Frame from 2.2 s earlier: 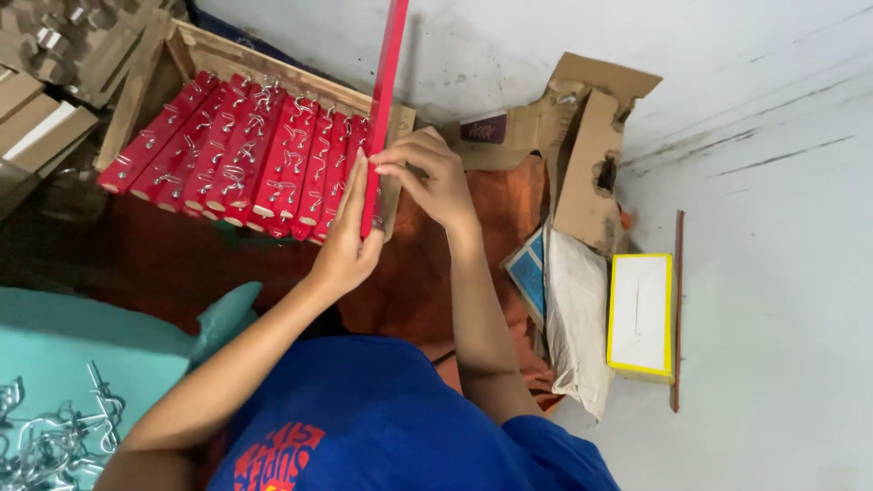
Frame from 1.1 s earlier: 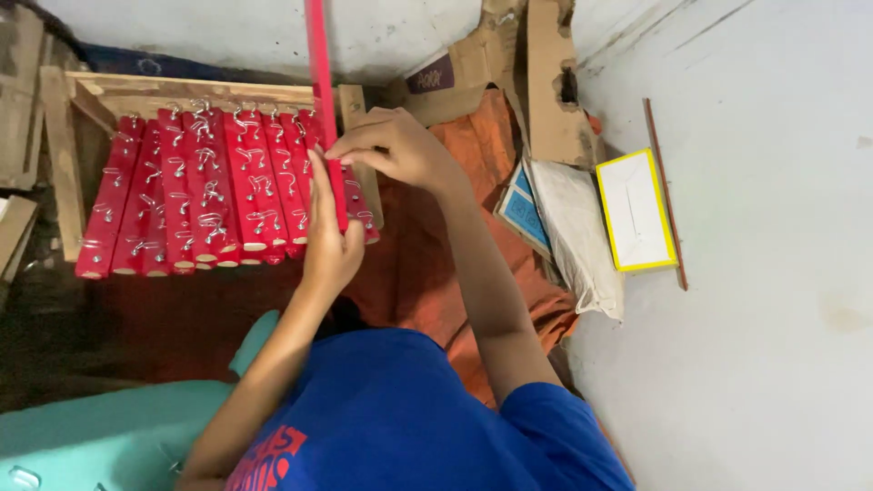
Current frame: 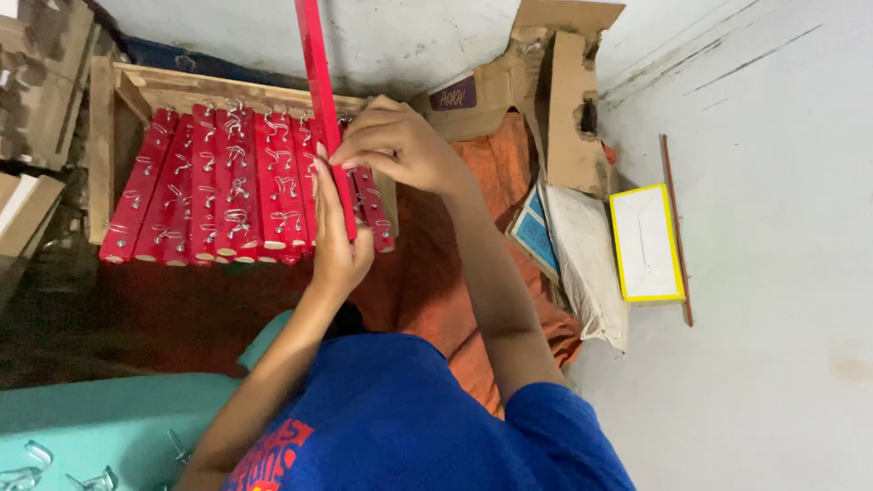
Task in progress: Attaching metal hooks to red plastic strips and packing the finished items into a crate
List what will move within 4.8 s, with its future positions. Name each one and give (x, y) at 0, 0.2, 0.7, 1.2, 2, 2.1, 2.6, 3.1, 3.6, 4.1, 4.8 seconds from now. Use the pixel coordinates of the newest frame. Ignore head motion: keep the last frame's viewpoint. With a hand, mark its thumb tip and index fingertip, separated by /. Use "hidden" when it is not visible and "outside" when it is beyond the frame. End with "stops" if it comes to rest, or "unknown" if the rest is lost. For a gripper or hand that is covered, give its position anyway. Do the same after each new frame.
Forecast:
red plastic strip: (322, 85) (329, 87) (322, 85) (342, 83) (218, 135) (167, 170) (113, 236) (258, 152) (305, 128) (326, 120) (336, 122)
left hand: (352, 221)/(322, 167) (356, 226)/(324, 169) (351, 220)/(329, 165) (355, 220)/(341, 165) (316, 239)/(266, 200) (295, 265)/(236, 234) (263, 308)/(203, 297) (344, 259)/(310, 235) (368, 253)/(347, 225) (382, 271)/(371, 243) (322, 207)/(276, 166)
right hand: (339, 161)/(332, 163) (346, 158)/(338, 163) (333, 163)/(348, 165) (354, 165)/(347, 156) (267, 194)/(285, 198) (237, 220)/(258, 227) (201, 284)/(234, 285) (307, 218)/(340, 238) (354, 193)/(364, 226) (346, 177)/(337, 175) (380, 189)/(366, 181)

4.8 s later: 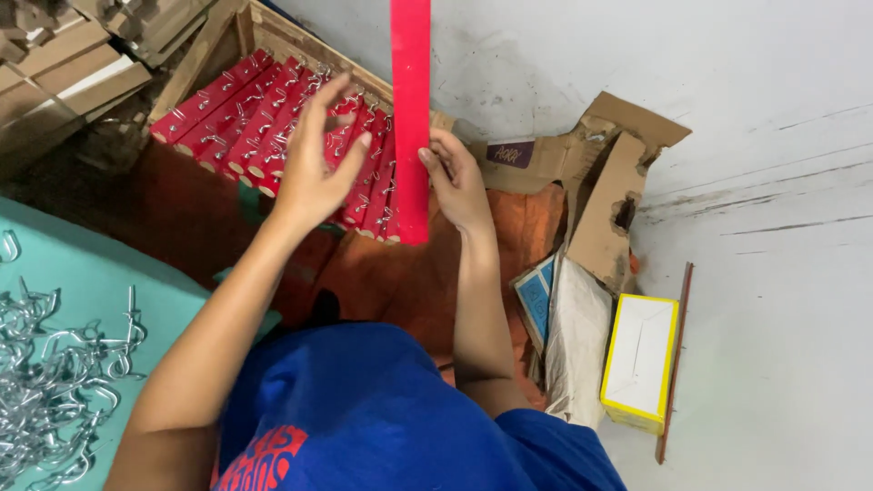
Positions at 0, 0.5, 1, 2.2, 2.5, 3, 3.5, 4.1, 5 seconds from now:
red plastic strip: (411, 75) (313, 73) (365, 122) outside outside outside outside outside (92, 84)
metal hook: (10, 247) (10, 247) (10, 247) (10, 247) outside (2, 280) (23, 280) (40, 282) (142, 236)
left hand: (367, 136)/(346, 78) (222, 47)/(198, 49) (292, 197)/(293, 162) outside outside outside outside outside (63, 187)/(82, 155)
right hand: (422, 149)/(413, 140) (455, 134)/(440, 122) (429, 61)/(407, 64) (53, 245)/(19, 223) (28, 277)/outside (20, 286)/outside (36, 280)/(18, 272) (40, 287)/(28, 282) (134, 237)/(130, 243)

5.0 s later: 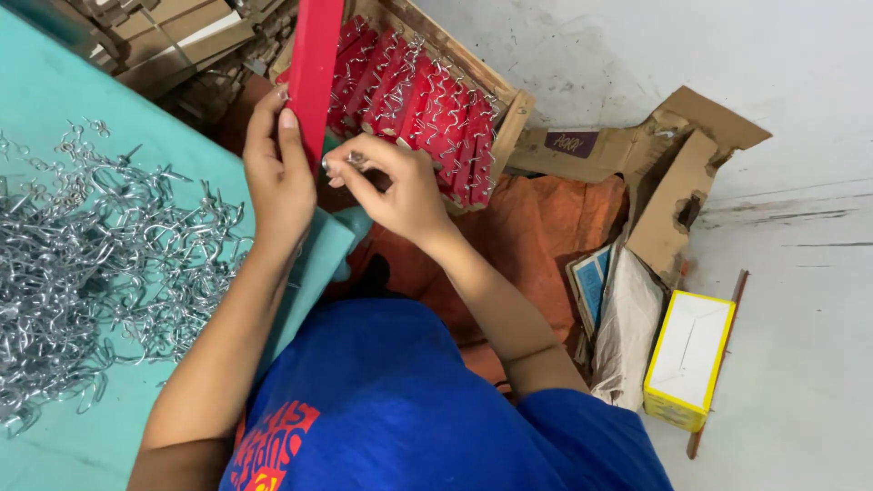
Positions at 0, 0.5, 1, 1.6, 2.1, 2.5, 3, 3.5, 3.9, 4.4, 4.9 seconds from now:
red plastic strip: (319, 27) (366, 10) (421, 13) (276, 29) (249, 23) (153, 46) outside outside outside outside outside
metal hook: (344, 161) (375, 135) (404, 129) (292, 115) (266, 142) (205, 185) (73, 340) (61, 461) (81, 460) (75, 471) (77, 464)
metal hook: hidden hidden hidden (291, 254) (280, 254) (239, 240) (154, 237) outside outside outside outside
left hand: (284, 113)/(293, 89) (324, 83)/(331, 61) (376, 75)/(386, 52) (245, 67)/(255, 48) (234, 97)/(233, 82) (154, 145)/(150, 124) outside outside outside outside outside
right hand: (337, 161)/(332, 166) (369, 138)/(364, 139) (399, 130)/(394, 126) (315, 260)/(284, 242) (295, 257)/(291, 248) (253, 258)/(252, 248) (153, 248)/(151, 231) outside outside outside outside

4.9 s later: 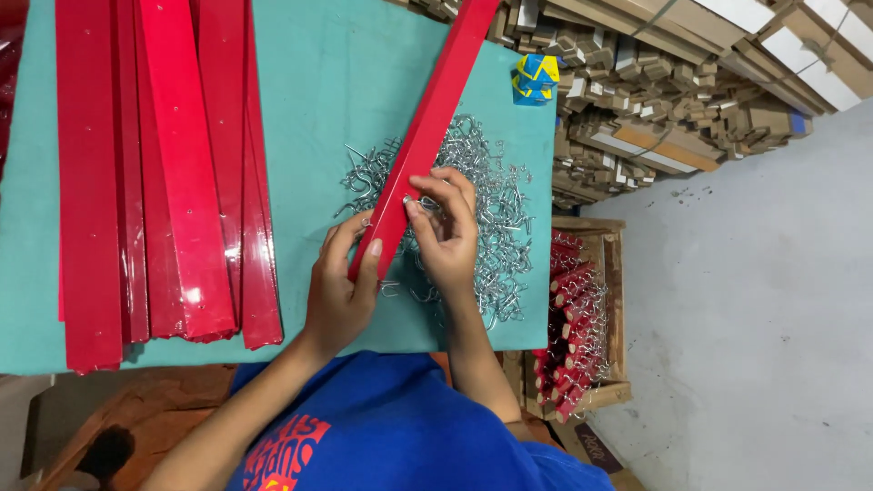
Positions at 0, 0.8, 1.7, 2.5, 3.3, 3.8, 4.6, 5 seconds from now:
red plastic strip: (432, 120) (376, 186) (358, 165) (367, 178) (368, 187) (368, 189) (373, 177) (374, 183)
metal hook: (389, 288) (360, 385) (346, 372) (350, 381) stops
metal hook: (423, 205) (371, 293) (356, 286) (362, 295) (365, 300) stops
metal hook: hidden hidden hidden (450, 187) (399, 203) (404, 204) (389, 211) (386, 209)
left hand: (373, 244)/(374, 216) (370, 220)/(354, 158) (348, 210)/(335, 151) (356, 219)/(348, 155) (358, 224)/(350, 161) (358, 221)/(348, 159) (356, 222)/(350, 159) (364, 221)/(350, 164)
right hand: (412, 204)/(416, 181) (358, 305)/(380, 231) (464, 182)/(468, 162) (429, 194)/(437, 158) (401, 200)/(405, 199) (397, 200)/(403, 201) (371, 206)/(381, 206) (371, 208)/(381, 206)

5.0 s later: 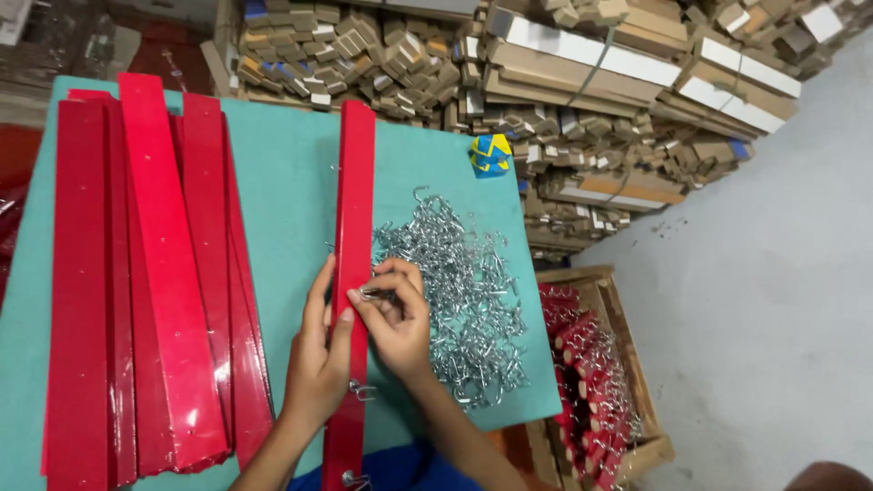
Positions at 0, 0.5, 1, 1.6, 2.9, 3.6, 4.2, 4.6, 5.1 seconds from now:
red plastic strip: (353, 273) (371, 250) (375, 265) (368, 264) (361, 267) (363, 267) (358, 266) stops
metal hook: (356, 480) hidden hidden hidden hidden hidden (366, 462) hidden hidden
metal hook: (363, 390) (370, 391) (377, 391) (372, 388) (369, 380) (375, 374) (369, 371) stops
metal hook: (370, 295) (389, 298) (391, 295) (378, 294) (372, 287) (380, 283) (367, 279) stops
left hand: (348, 310)/(329, 259) (364, 309)/(348, 263) (367, 310)/(352, 257) (362, 305)/(348, 255) (356, 302)/(342, 251) (363, 296)/(344, 247) (356, 298)/(335, 249) stops
right hand: (355, 296)/(364, 293) (367, 294)/(379, 297) (375, 294)/(387, 285) (381, 308)/(405, 259) (394, 280)/(387, 277) (379, 290)/(380, 268) (431, 257)/(428, 245) (411, 266)/(420, 249) (412, 251)/(425, 251)

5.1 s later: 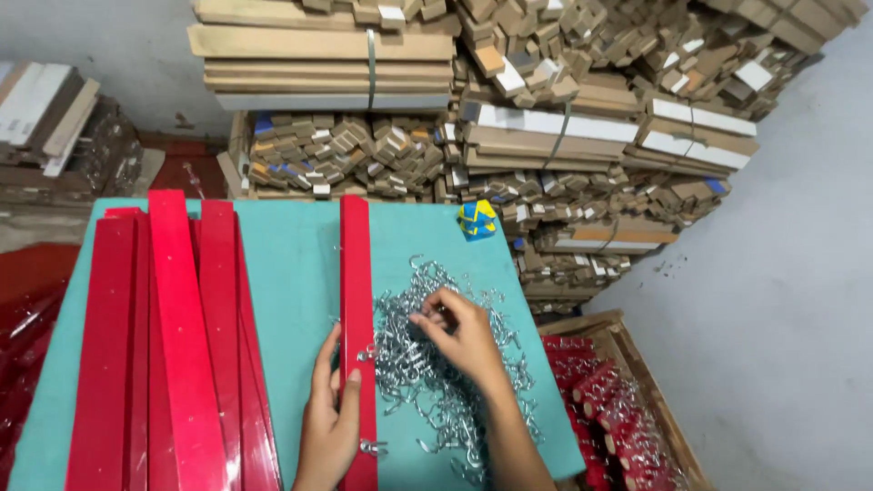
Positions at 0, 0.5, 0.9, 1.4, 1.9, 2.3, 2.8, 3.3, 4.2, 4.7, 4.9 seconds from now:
metal hook: (372, 447) (381, 444) (377, 446) (379, 448) (378, 453) (387, 456) stops
metal hook: (367, 355) (376, 353) (372, 354) (374, 354) (372, 357) (376, 361) stops
metal hook: (434, 315) (435, 292) (401, 280) (395, 278) (394, 277) (392, 275) (390, 277) (397, 274) (389, 279) (403, 272) (397, 271)
left hand: (356, 372)/(338, 326) (365, 370)/(347, 323) (361, 372)/(342, 326) (364, 374)/(345, 325) (363, 376)/(343, 326) (372, 382)/(347, 328) (373, 382)/(352, 328) (374, 388)/(351, 334) (373, 389)/(352, 334) (376, 384)/(355, 330) (381, 375)/(365, 333)
right hand: (412, 320)/(424, 319) (425, 299)/(435, 296) (398, 286)/(393, 277) (394, 280)/(388, 276) (393, 279)/(388, 276) (390, 276)/(390, 277) (396, 280)/(391, 283) (390, 276)/(397, 280) (393, 280)/(394, 284) (395, 271)/(384, 258) (393, 273)/(389, 270)

